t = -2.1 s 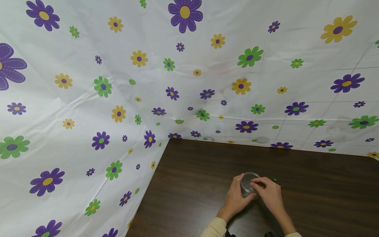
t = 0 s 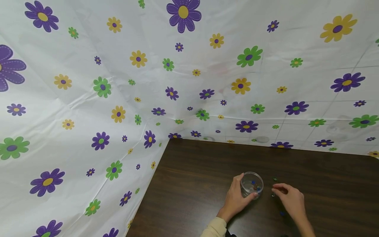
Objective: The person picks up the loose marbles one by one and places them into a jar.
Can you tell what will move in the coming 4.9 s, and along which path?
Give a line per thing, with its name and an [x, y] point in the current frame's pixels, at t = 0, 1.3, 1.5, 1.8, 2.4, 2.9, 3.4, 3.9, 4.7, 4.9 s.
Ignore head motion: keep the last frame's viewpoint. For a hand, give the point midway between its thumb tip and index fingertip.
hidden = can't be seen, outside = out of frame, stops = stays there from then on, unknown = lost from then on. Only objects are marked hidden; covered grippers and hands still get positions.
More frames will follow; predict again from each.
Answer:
greenish glass marble: [273, 196] [273, 196] [273, 196] [273, 196] [272, 195] [272, 194] [273, 190] [271, 187] [262, 179] [258, 179]
right hand: [278, 190] [277, 195] [276, 194] [276, 195] [276, 196] [276, 195] [277, 192] [275, 189] [266, 179] [262, 179]

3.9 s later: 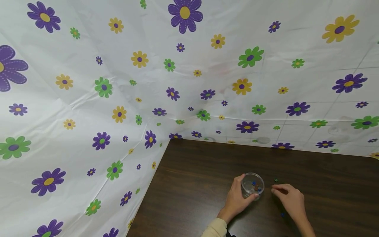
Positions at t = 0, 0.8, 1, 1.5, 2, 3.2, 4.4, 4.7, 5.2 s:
greenish glass marble: [272, 188] [263, 179] [259, 180] [254, 182] [252, 182] [252, 182] [251, 183] [251, 184] hidden
right hand: [276, 190] [267, 180] [263, 180] [258, 183] [256, 183] [255, 184] [255, 184] [256, 184] [261, 184]

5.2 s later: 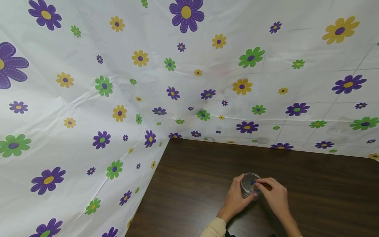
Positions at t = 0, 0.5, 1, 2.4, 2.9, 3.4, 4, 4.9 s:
blue glass marble: hidden hidden [282, 215] [280, 212] [280, 209] [281, 201] [274, 190] [256, 180]
right hand: [260, 184] [268, 186] [279, 192] [283, 214] [284, 211] [285, 202] [278, 192] [259, 181]

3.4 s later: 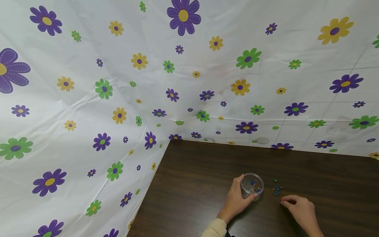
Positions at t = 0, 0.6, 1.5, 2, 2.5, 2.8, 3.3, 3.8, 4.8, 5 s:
blue glass marble: [281, 201] [273, 190] [255, 180] [251, 181] [251, 181] [250, 181] [250, 181] [250, 181] hidden hidden
right hand: [285, 202] [278, 192] [259, 181] [255, 182] stops

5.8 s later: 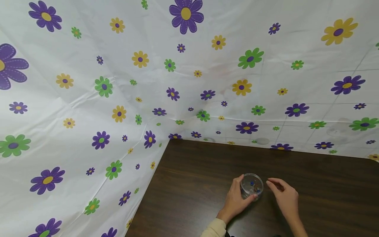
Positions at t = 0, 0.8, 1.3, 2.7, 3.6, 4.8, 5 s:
dark teal glass marble: hidden [279, 192] [279, 192] [278, 191] [279, 191] [269, 180] [264, 178]
right hand: [272, 181] [282, 188] [286, 194] [283, 192] [285, 193] [273, 181] [269, 179]

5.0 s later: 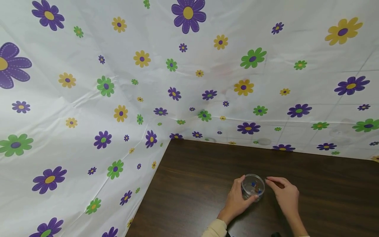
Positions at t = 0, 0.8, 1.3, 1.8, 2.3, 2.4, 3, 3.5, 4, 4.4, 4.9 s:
dark teal glass marble: [266, 179] [250, 181] [250, 181] [249, 181] [249, 181] [249, 181] [247, 184] stops
right hand: [270, 180] [254, 181] [254, 182] [254, 182] [254, 182] [254, 182] [253, 182] [253, 182] [254, 183] [257, 183] [267, 183]

